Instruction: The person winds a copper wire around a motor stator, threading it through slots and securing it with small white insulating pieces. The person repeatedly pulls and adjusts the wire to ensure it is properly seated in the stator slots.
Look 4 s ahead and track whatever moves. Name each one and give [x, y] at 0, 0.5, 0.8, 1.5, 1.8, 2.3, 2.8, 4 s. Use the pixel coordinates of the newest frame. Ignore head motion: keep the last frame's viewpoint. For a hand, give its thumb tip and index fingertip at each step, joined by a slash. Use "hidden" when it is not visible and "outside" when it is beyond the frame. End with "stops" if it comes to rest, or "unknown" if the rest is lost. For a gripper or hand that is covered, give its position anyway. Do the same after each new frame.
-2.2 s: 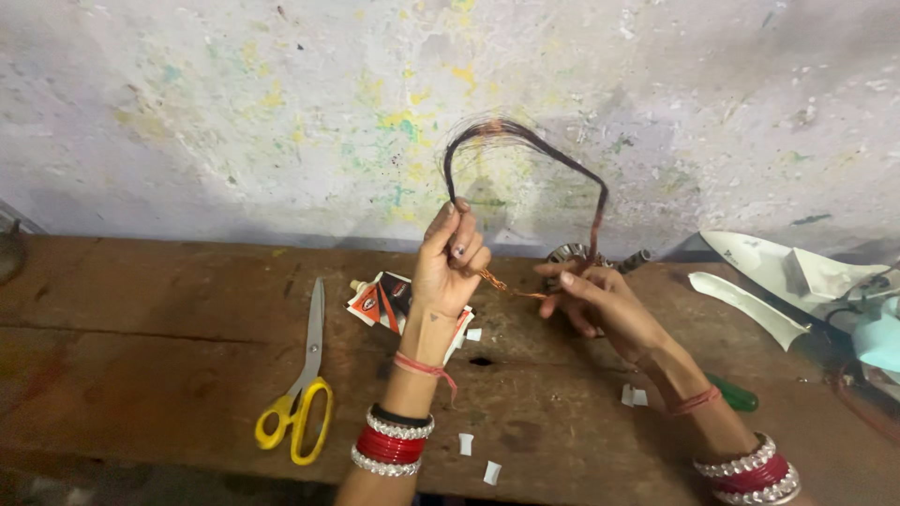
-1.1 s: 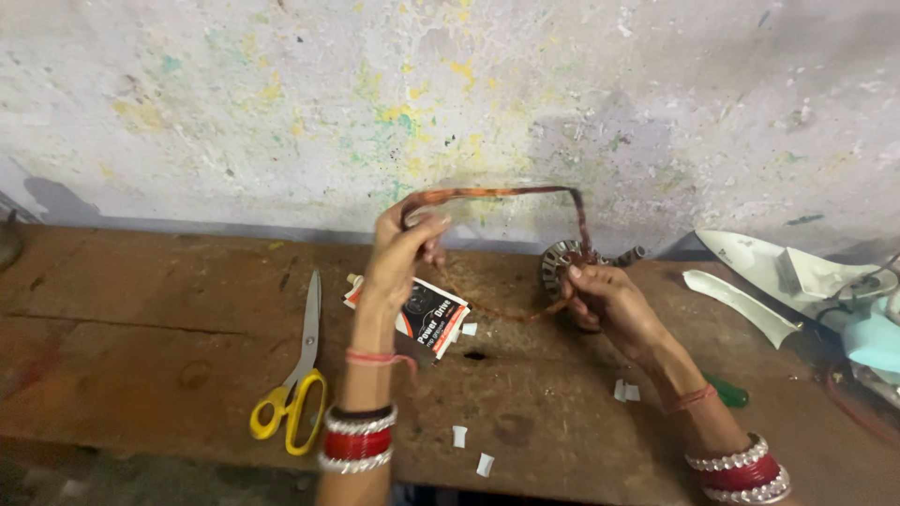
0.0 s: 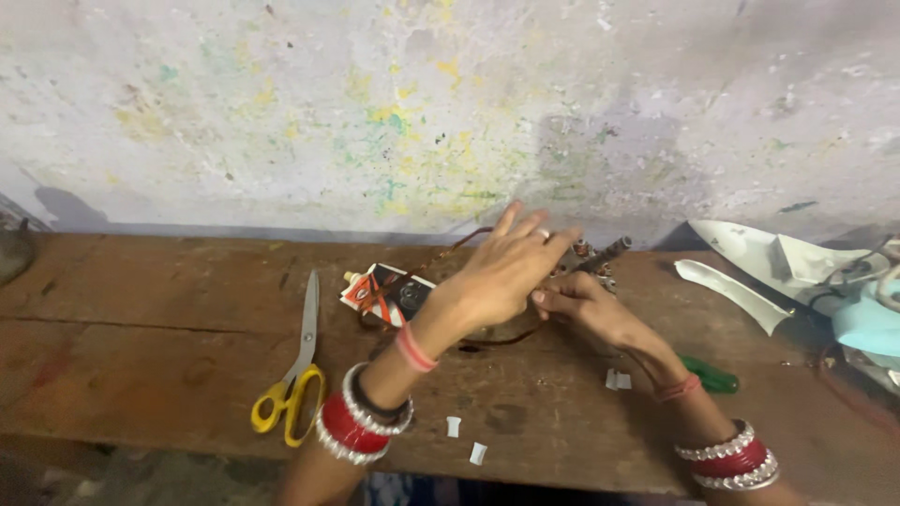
copper wire bundle: [517, 337] [527, 342] [524, 328] [516, 320] [517, 325] [510, 329] [516, 327] [536, 327]
left hand: [526, 281]/[577, 222] [515, 280]/[517, 274] [518, 281]/[515, 278] [489, 266]/[499, 264] [489, 279]/[504, 274] [483, 279]/[500, 278] [493, 277]/[505, 276] [516, 278]/[528, 280]
right hand: [536, 297]/[547, 317] [533, 308]/[549, 326] [551, 276]/[538, 301] [592, 268]/[577, 261] [595, 284]/[582, 271] [608, 288]/[598, 273] [589, 285]/[581, 281] [605, 287]/[599, 279]

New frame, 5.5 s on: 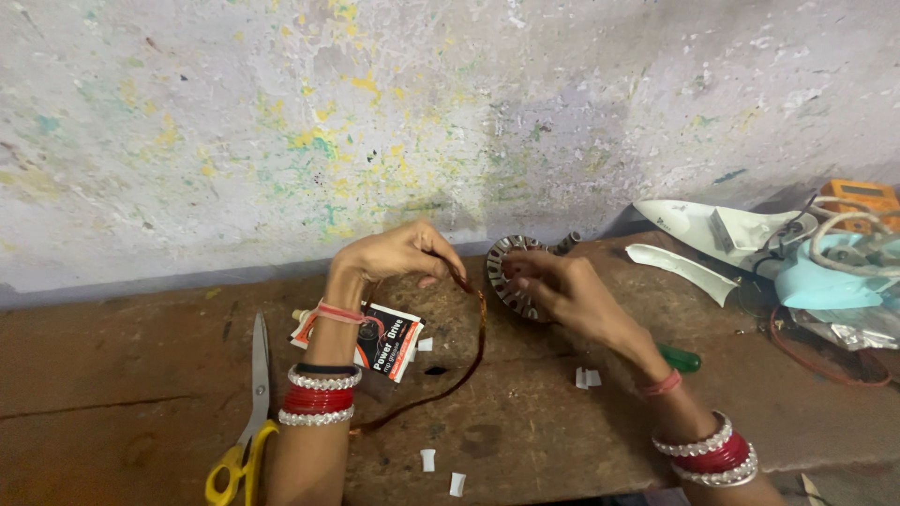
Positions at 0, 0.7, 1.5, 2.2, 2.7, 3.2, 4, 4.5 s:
copper wire bundle: [480, 351] [510, 362] [515, 349] [527, 346] [514, 344] [518, 344] [514, 345] [506, 339]
left hand: [445, 276]/[463, 278] [470, 306]/[489, 308] [475, 316]/[488, 304] [496, 280]/[516, 262] [485, 268]/[501, 263] [489, 270]/[499, 267] [483, 270]/[498, 263] [476, 262]/[494, 260]
right hand: [516, 282]/[499, 254] [561, 283]/[548, 279] [551, 284]/[540, 279] [530, 286]/[521, 278] [519, 282]/[507, 263] [516, 285]/[510, 271] [515, 279]/[510, 271] [524, 278]/[515, 265]

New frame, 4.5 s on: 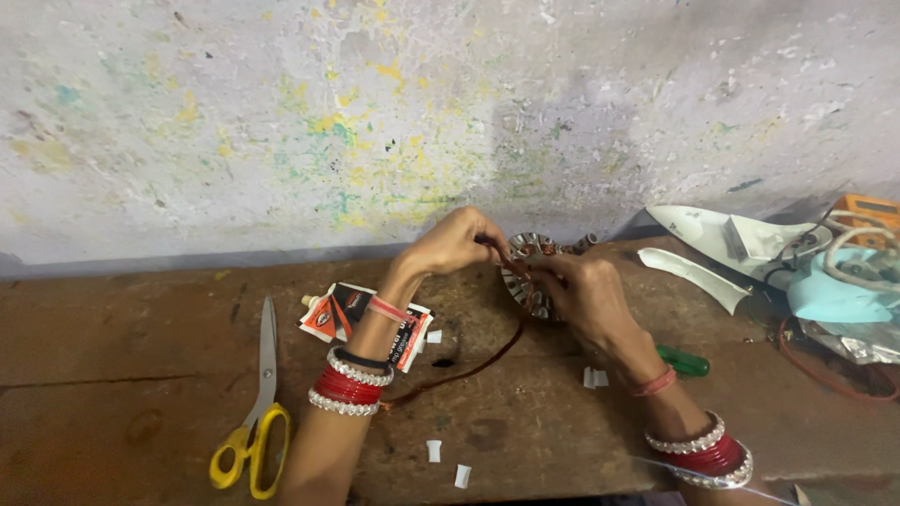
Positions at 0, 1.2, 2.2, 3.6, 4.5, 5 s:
right hand: [538, 275]/[529, 261] [558, 257]/[550, 246] [532, 265]/[538, 276] [538, 274]/[540, 272] [545, 279]/[540, 272] [546, 281]/[545, 277]

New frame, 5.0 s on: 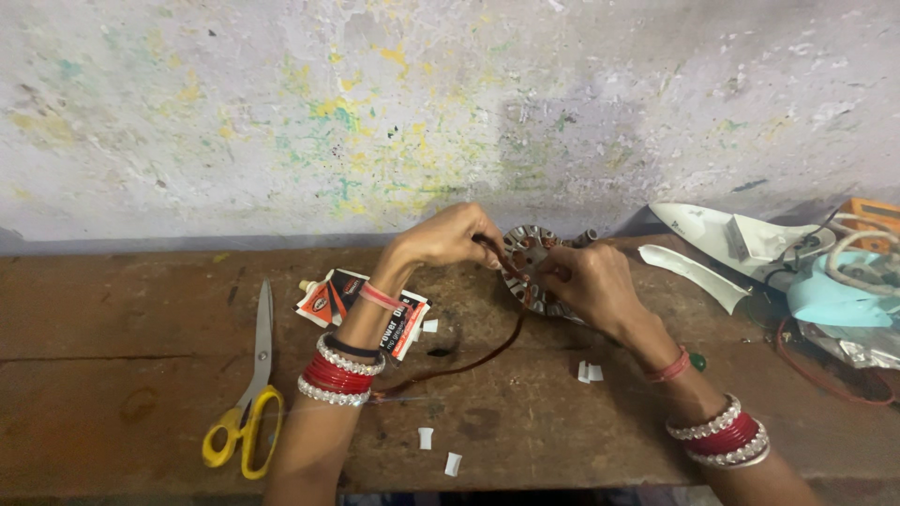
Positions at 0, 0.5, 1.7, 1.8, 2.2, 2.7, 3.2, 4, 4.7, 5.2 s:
right hand: [544, 275]/[543, 271] [546, 268]/[540, 258] [542, 277]/[541, 271] [543, 277]/[542, 273] [541, 272]/[541, 270] [545, 262]/[546, 269] [547, 267]/[544, 264] [543, 276]/[541, 273] [543, 272]/[552, 270] [561, 254]/[561, 259]

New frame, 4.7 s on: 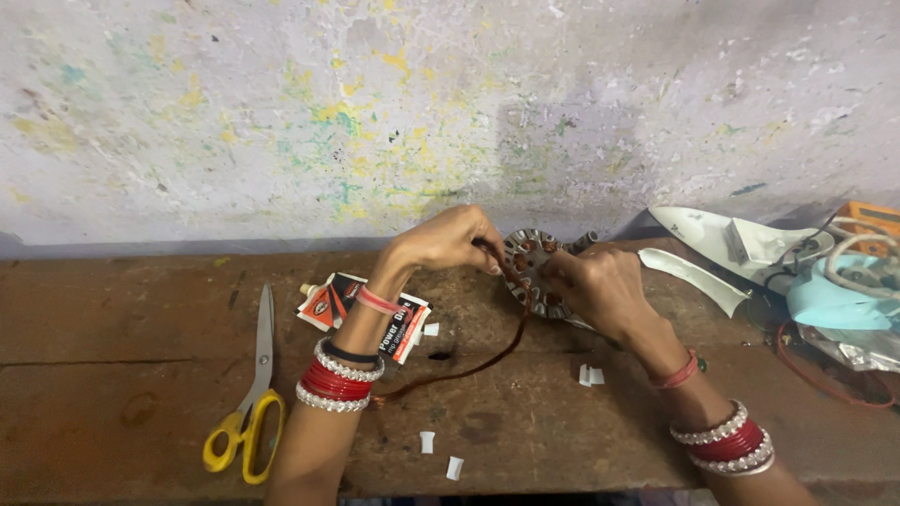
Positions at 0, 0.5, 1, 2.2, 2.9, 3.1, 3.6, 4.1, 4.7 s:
right hand: [546, 274]/[555, 272] [564, 257]/[563, 262] [545, 267]/[541, 261] [552, 278]/[548, 274] [550, 278]/[548, 274] [560, 262]/[555, 259] [549, 272]/[544, 258] [560, 262]/[547, 251] [547, 282]/[534, 273]

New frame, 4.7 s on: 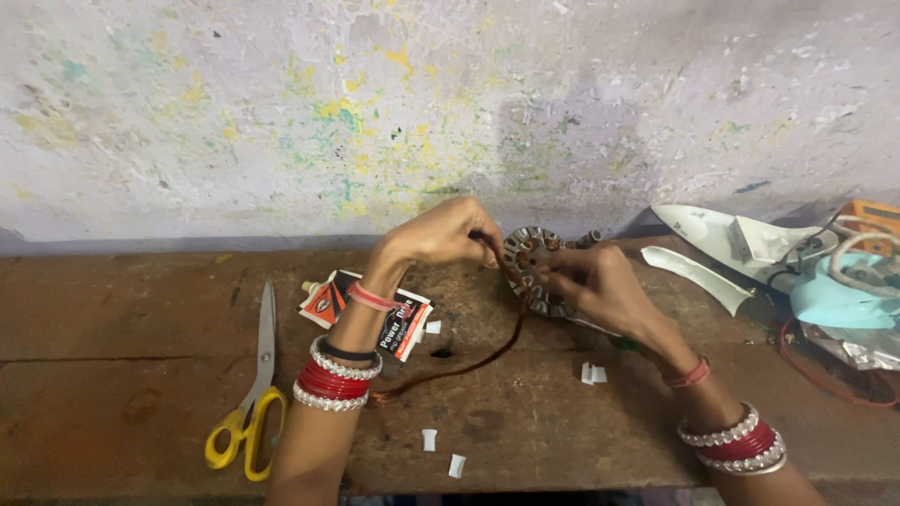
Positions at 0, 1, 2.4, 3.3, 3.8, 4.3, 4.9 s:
right hand: [551, 280]/[538, 271] [548, 283]/[540, 275] [545, 266]/[554, 271] [552, 278]/[551, 272] [550, 280]/[554, 273] [570, 254]/[568, 253] [606, 239]/[600, 233]

